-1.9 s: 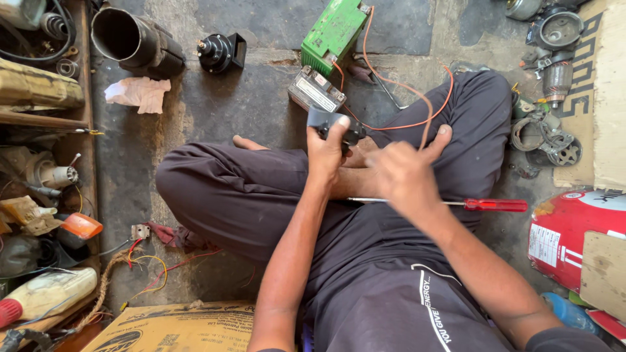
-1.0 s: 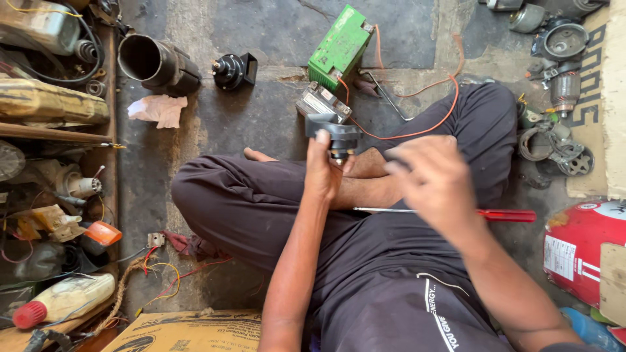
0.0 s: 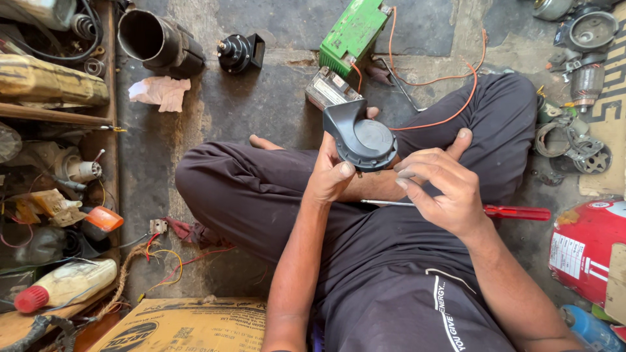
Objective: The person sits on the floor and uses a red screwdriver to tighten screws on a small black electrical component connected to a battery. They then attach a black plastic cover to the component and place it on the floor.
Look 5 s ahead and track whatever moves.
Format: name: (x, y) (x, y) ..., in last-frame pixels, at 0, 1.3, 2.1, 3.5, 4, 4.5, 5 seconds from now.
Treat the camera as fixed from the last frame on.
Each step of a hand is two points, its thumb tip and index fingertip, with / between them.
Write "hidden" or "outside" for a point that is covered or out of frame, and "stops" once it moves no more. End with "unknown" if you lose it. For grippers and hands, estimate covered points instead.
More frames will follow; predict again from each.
black snail horn: (361, 138) (330, 129) (349, 129) (335, 128) (345, 135) (346, 132) (349, 129)
small piece of sandpaper: (379, 75) (387, 94) (391, 119) (388, 134) (383, 136) (386, 131) (388, 124)
left hand: (353, 163)/(355, 104) (319, 132)/(335, 115) (344, 135)/(345, 116) (328, 134)/(339, 116) (339, 139)/(340, 121) (336, 134)/(343, 122) (338, 131)/(355, 129)
right hand: (400, 180)/(406, 172) (390, 92)/(387, 87) (381, 112)/(384, 106) (389, 126)/(394, 122) (378, 125)/(381, 120) (380, 128)/(381, 122) (381, 128)/(383, 125)

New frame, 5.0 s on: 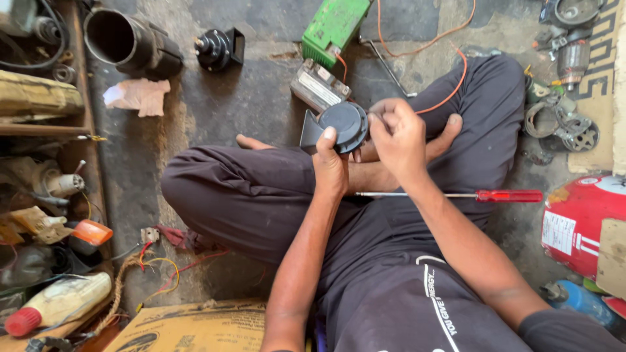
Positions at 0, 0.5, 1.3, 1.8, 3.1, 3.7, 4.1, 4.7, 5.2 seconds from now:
black snail horn: (337, 127) (336, 126) (336, 129) (315, 121) (330, 127) (336, 124) (332, 123) (326, 123) (332, 121)
small piece of sandpaper: (377, 121) (376, 119) (377, 127) (376, 138) (365, 134) (372, 120) (366, 129) (362, 130) (365, 123)
left hand: (327, 130)/(344, 126) (327, 130)/(344, 123) (327, 131)/(346, 127) (313, 126)/(312, 110) (335, 128)/(317, 115) (342, 127)/(324, 115) (335, 129)/(317, 116) (330, 130)/(313, 114) (337, 128)/(318, 114)
right hand: (370, 125)/(372, 121) (370, 123)/(373, 119) (372, 124)/(374, 120) (376, 129)/(378, 125) (362, 125)/(364, 123) (366, 125)/(368, 122) (361, 137)/(362, 133) (359, 126)/(363, 124) (362, 122)/(366, 118)

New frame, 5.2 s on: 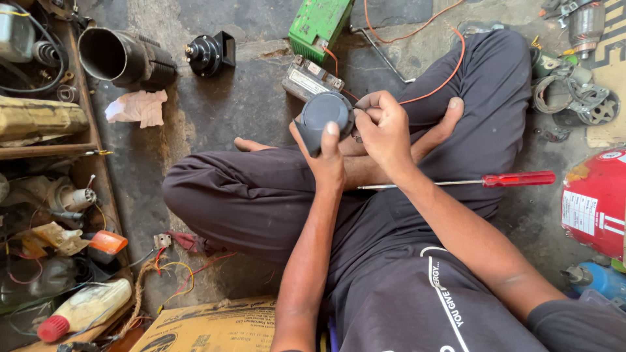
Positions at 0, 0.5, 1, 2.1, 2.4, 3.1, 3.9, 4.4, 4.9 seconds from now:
small piece of sandpaper: (359, 117) (364, 115) (346, 148) (368, 114) (368, 122) (367, 120) (367, 141) (365, 117) (376, 115)
left hand: (329, 126)/(310, 112) (334, 127)/(316, 115) (319, 122)/(311, 112) (335, 127)/(321, 115) (336, 127)/(321, 115) (336, 129)/(321, 120) (322, 126)/(306, 116) (330, 125)/(316, 118) (335, 127)/(320, 117)
right hand: (356, 116)/(360, 112) (359, 115)/(363, 112) (353, 143)/(356, 138) (365, 116)/(372, 114) (365, 124)/(371, 121) (364, 122)/(369, 118) (363, 133)/(370, 125) (362, 121)/(373, 107) (372, 108)/(385, 96)

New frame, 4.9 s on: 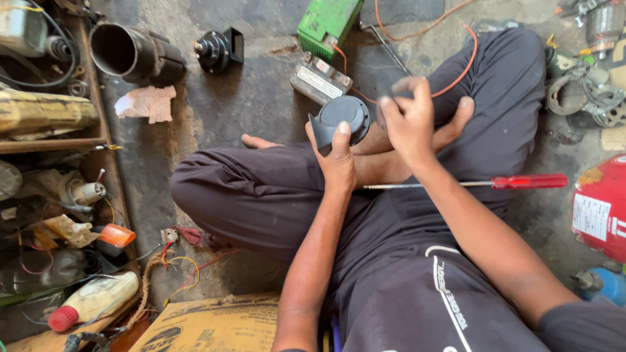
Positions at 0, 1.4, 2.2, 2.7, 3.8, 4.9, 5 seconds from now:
black snail horn: (340, 121) (275, 103) (266, 82) stops
black snail horn: (218, 50) (218, 50) (221, 35) (256, 74) (308, 118) (320, 122) (326, 124)
small piece of sandpaper: (382, 110) (409, 113) (399, 112) (406, 113) (363, 102) (370, 115) (375, 112)
left hand: (341, 122)/(327, 112) (276, 104)/(271, 89) (222, 58)/(212, 20) (253, 80)/(269, 50) (314, 110)/(332, 87) (322, 109)/(335, 88) (325, 110)/(337, 88)
right hand: (379, 104)/(393, 92) (409, 102)/(416, 94) (396, 102)/(403, 93) (407, 100)/(409, 96) (359, 110)/(361, 105) (370, 119)/(370, 113) (372, 117)/(371, 111)

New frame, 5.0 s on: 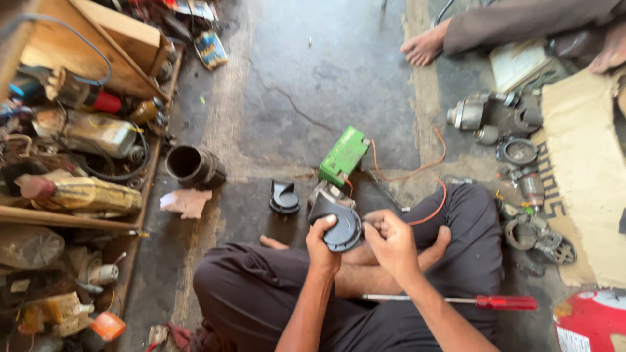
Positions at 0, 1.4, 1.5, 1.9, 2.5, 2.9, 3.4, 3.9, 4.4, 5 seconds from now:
small piece of sandpaper: (368, 226) (372, 234) (374, 229) (372, 238) (370, 234) (374, 225) (380, 242) (375, 226) (375, 235) (372, 223)
left hand: (330, 220)/(340, 206) (336, 224)/(345, 212) (338, 225)/(347, 213) (337, 224)/(346, 213) (331, 222)/(335, 212) (339, 225)/(353, 214) (330, 220)/(345, 209) (337, 221)/(352, 211) (325, 216)/(331, 207) (335, 220)/(338, 208)
right hand: (365, 229)/(364, 225) (368, 232)/(369, 230) (369, 231)/(369, 229) (368, 234)/(369, 232) (366, 233)/(368, 232) (370, 228)/(372, 229) (378, 233)/(379, 231) (371, 228)/(373, 226) (376, 228)/(378, 226) (369, 225)/(370, 226)

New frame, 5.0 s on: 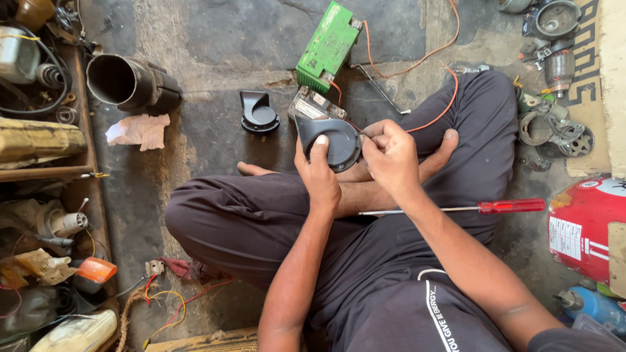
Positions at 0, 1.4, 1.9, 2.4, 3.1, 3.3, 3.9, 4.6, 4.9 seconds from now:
black snail horn: (331, 142) (338, 144) (332, 142) (337, 146) (343, 147) (342, 146) (334, 144) stops
small piece of sandpaper: (366, 139) (374, 148) (368, 159) (371, 141) (376, 148) (377, 147) (373, 163) (371, 155) (373, 155)
left hand: (320, 141)/(322, 125) (328, 141)/(334, 122) (323, 141)/(329, 121) (327, 144)/(327, 124) (333, 145)/(336, 126) (331, 144)/(333, 127) (322, 143)/(330, 123) stops
right hand: (361, 142)/(363, 143) (373, 145)/(375, 147) (369, 147)/(372, 147) (368, 145)/(372, 144) (373, 142)/(376, 142) (373, 146)/(377, 145) (376, 152)/(381, 149) (375, 142)/(381, 139) (377, 140)/(383, 138)

